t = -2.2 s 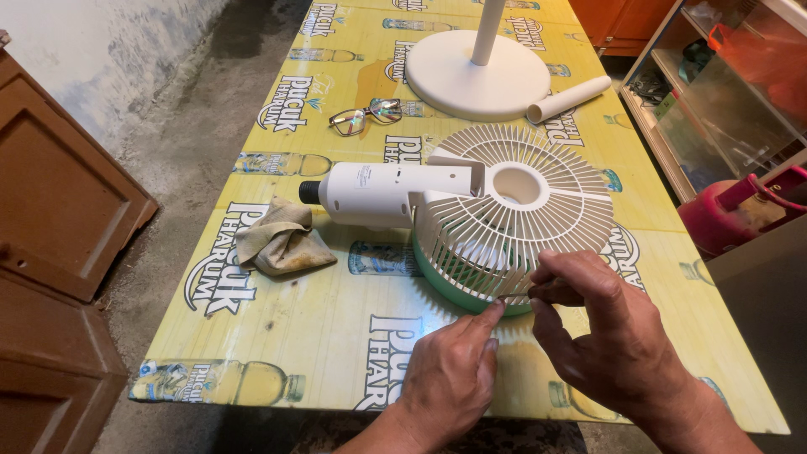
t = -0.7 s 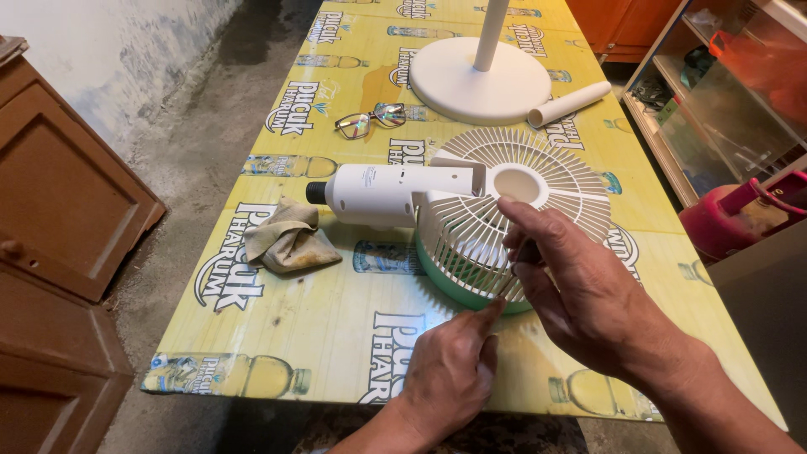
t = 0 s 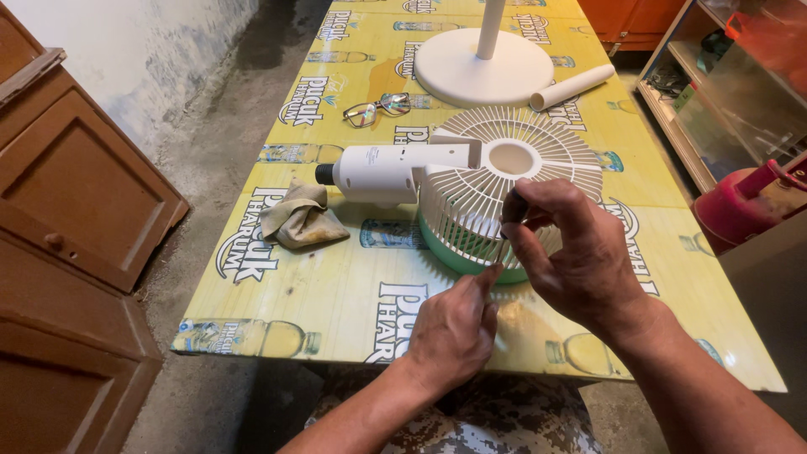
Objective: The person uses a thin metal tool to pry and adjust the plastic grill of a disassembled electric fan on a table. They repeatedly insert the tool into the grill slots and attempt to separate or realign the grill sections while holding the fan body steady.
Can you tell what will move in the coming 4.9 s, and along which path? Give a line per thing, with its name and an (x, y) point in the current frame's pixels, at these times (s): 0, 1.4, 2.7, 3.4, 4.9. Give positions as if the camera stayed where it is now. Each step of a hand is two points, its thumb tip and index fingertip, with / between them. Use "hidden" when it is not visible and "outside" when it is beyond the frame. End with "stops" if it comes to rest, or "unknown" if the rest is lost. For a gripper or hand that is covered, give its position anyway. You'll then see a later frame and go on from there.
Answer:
dark-handled screwdriver: (509, 221) (517, 238) (511, 236) (512, 223) (518, 218)
left hand: (489, 305)/(495, 266) (485, 307)/(500, 277) (482, 301)/(490, 268) (479, 304)/(490, 262) (506, 257)/(491, 196)
right hand: (506, 229)/(525, 189) (516, 217)/(536, 196) (522, 235)/(530, 210) (529, 224)/(538, 189) (529, 216)/(534, 194)

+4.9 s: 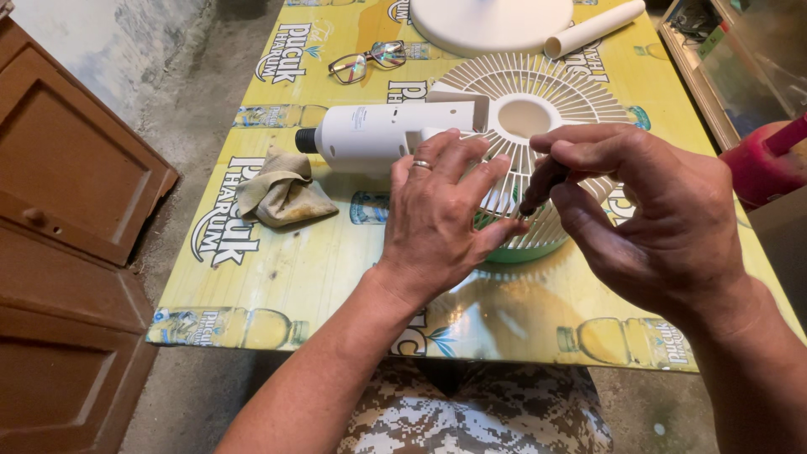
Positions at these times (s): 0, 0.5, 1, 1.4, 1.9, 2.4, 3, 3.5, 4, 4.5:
right hand: (552, 187)/(561, 159) (546, 191)/(567, 167) (531, 194)/(579, 169) (534, 189)/(576, 169) (536, 194)/(563, 168) (534, 196)/(564, 162) (535, 201)/(563, 162) (534, 190)/(570, 169) (516, 192)/(557, 165) (531, 191)/(565, 166)

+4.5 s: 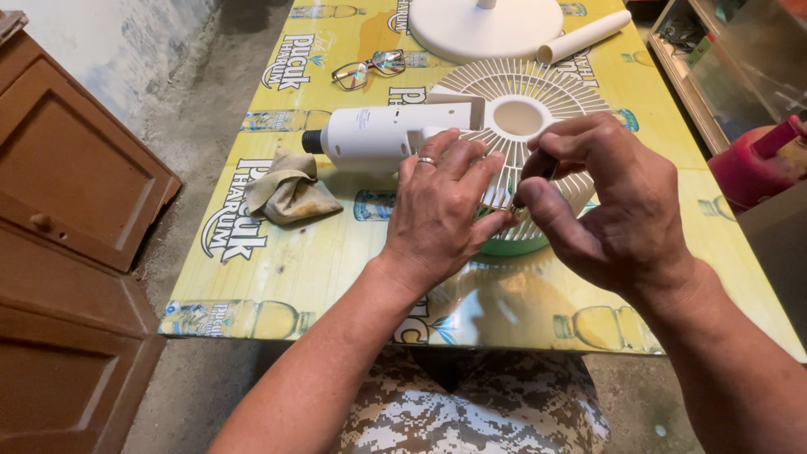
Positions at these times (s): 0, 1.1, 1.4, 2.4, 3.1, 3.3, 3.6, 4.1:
right hand: (525, 178)/(555, 152) (514, 181)/(554, 156) (506, 180)/(539, 146) (520, 187)/(544, 144) (532, 177)/(544, 155) (524, 178)/(547, 152) (527, 186)/(543, 149) (531, 193)/(550, 150)

